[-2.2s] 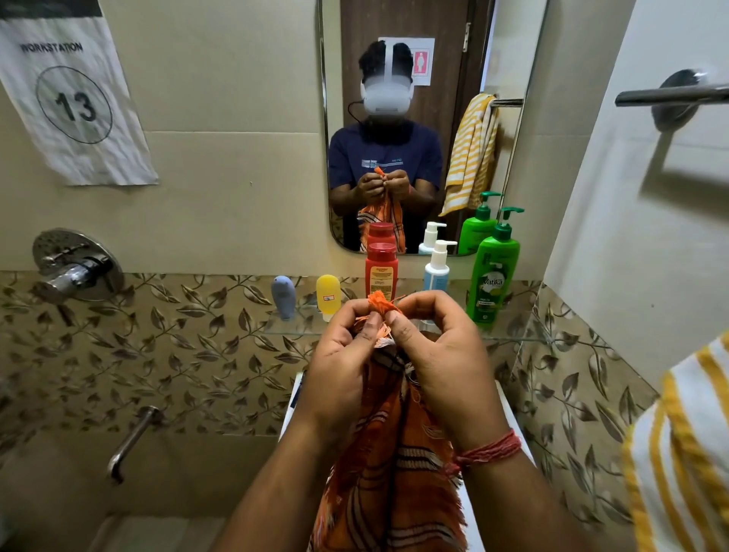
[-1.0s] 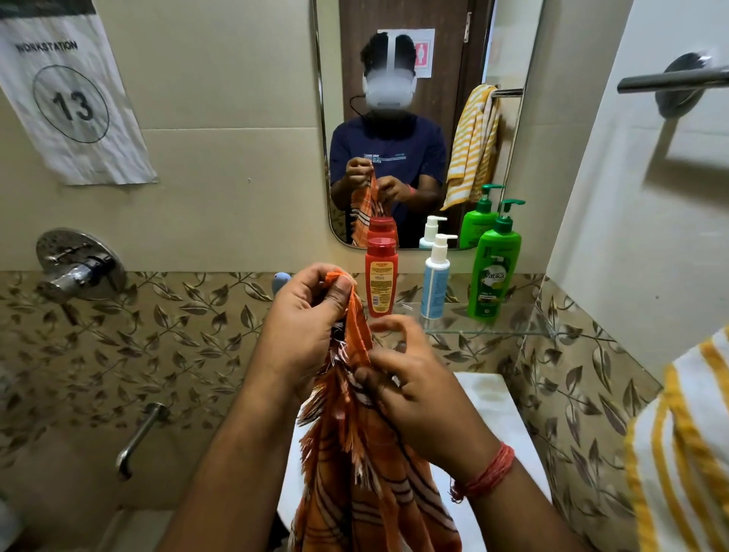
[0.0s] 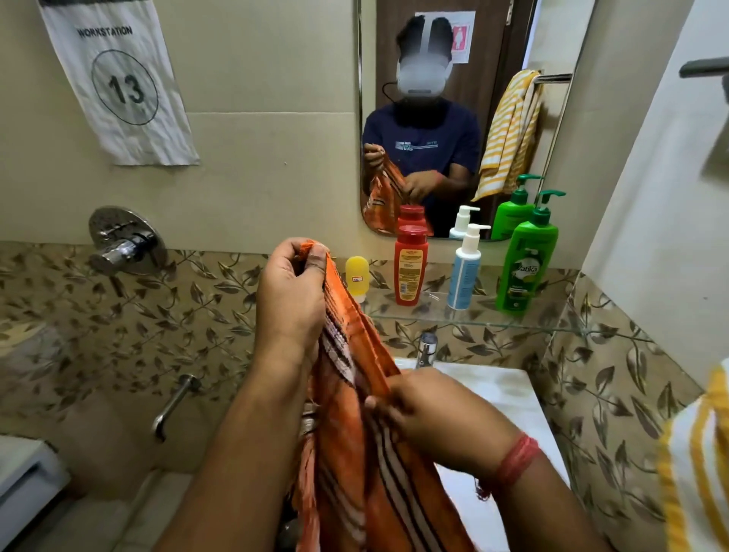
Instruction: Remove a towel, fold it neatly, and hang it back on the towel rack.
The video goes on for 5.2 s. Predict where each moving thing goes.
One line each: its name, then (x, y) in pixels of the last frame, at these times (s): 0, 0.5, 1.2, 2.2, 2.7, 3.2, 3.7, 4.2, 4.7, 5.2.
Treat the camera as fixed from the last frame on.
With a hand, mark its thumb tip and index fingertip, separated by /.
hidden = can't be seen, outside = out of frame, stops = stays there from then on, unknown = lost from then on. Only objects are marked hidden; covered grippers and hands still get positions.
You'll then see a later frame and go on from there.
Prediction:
orange plaid towel: (367, 450) (367, 453) (376, 505) outside (405, 531) (401, 501) (419, 465) (443, 472) (446, 470) (432, 452)
left hand: (316, 241)/(328, 246) (286, 247)/(294, 250) (244, 270)/(263, 282) (428, 408)/(432, 405) (353, 329)/(356, 342) (298, 299)/(303, 307) (308, 298)/(311, 305) (454, 376)/(460, 320) (462, 364)/(448, 361) (381, 297)/(380, 299)
right hand: (359, 405)/(391, 425) (379, 377)/(375, 391) (411, 388)/(388, 376) (441, 422)/(419, 422) (445, 454)/(453, 473) (461, 404)/(462, 420) (478, 361)/(482, 372) (436, 362)/(440, 362) (453, 360)/(445, 359) (481, 378)/(472, 387)

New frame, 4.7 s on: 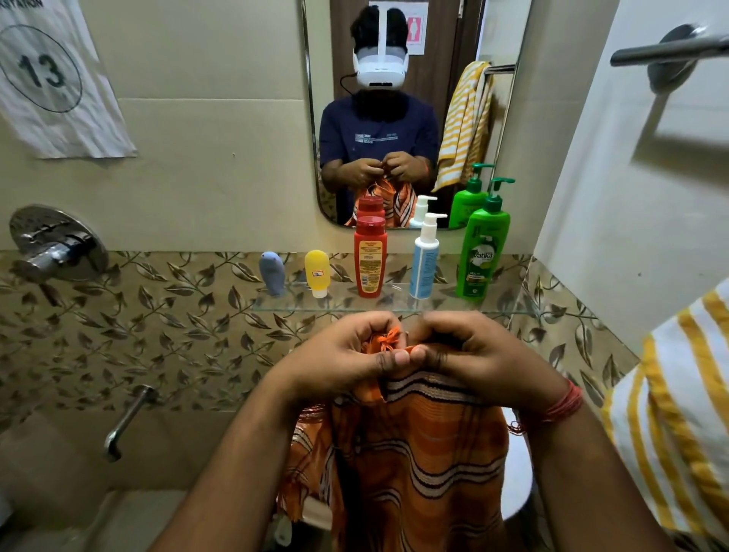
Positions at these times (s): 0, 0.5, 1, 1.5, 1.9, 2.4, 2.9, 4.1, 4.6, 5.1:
orange plaid towel: (404, 461) (392, 443) (372, 439) (368, 442) (357, 428) (366, 423) (371, 427) (370, 435) (354, 440) (365, 437)
left hand: (417, 352)/(404, 350) (335, 290)/(334, 292) (326, 279)/(325, 284) (353, 287)/(351, 288) (253, 257)/(252, 270) (238, 272)/(236, 279) (231, 282)/(226, 285) (309, 239)/(336, 253) (356, 266)/(373, 271) (365, 324)/(362, 300)
right hand: (408, 350)/(402, 348) (437, 366)/(431, 375) (424, 401)/(435, 401) (362, 366)/(362, 352) (418, 397)/(426, 407) (464, 332)/(477, 345) (488, 326)/(494, 321) (399, 332)/(389, 312) (358, 334)/(360, 330) (381, 342)/(383, 339)

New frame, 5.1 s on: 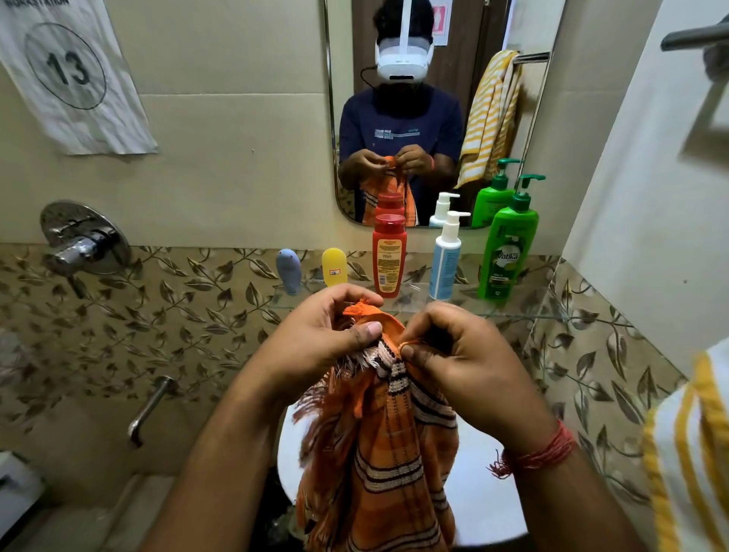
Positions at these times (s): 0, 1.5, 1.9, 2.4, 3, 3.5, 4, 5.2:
orange plaid towel: (382, 450) (371, 458) stops
left hand: (384, 330)/(381, 303) (366, 325)/(376, 285) (383, 316)/(384, 290) (389, 326)/(386, 290) (362, 328)/(359, 327) (362, 325)/(369, 322) (358, 316)/(357, 318) (385, 333)/(388, 331)
right hand: (400, 349)/(402, 347) (396, 358)/(390, 359) (390, 351)/(399, 356) (388, 361)/(390, 363) (395, 357)/(398, 361) (395, 365)/(392, 364) (399, 368)/(401, 364) (375, 336)/(389, 337)

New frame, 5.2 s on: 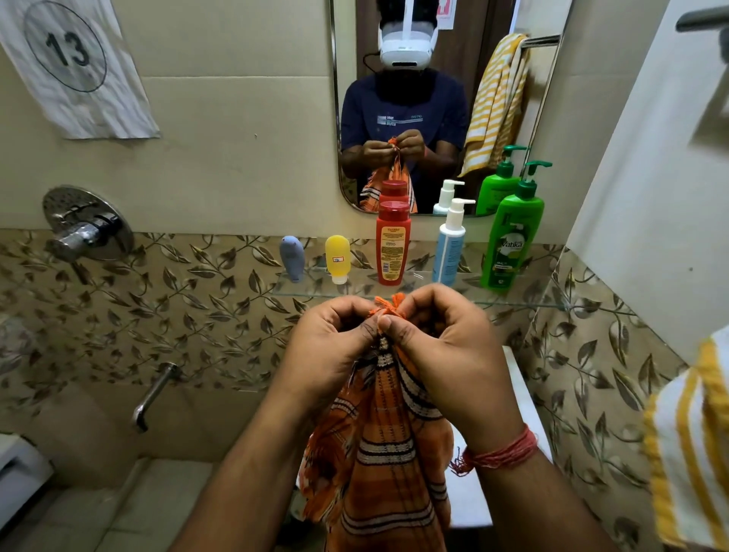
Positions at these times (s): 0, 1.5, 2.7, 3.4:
orange plaid towel: (382, 438) (357, 413) (379, 475) (377, 488)
left hand: (390, 316)/(394, 315) (232, 266)/(230, 266) (206, 306)/(202, 306) (174, 280)/(165, 291)
right hand: (380, 319)/(395, 321) (475, 417)/(486, 412) (542, 362)/(556, 367) (614, 331)/(619, 330)

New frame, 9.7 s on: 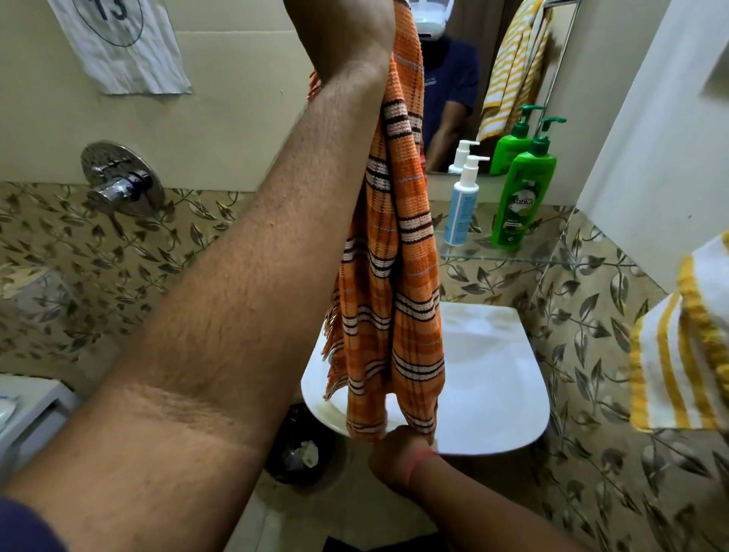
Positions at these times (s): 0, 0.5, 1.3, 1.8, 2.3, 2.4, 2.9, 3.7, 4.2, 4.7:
orange plaid towel: hidden hidden (419, 263) (432, 239) (425, 250) (425, 248) (448, 254) (442, 252) (427, 251) (428, 255)

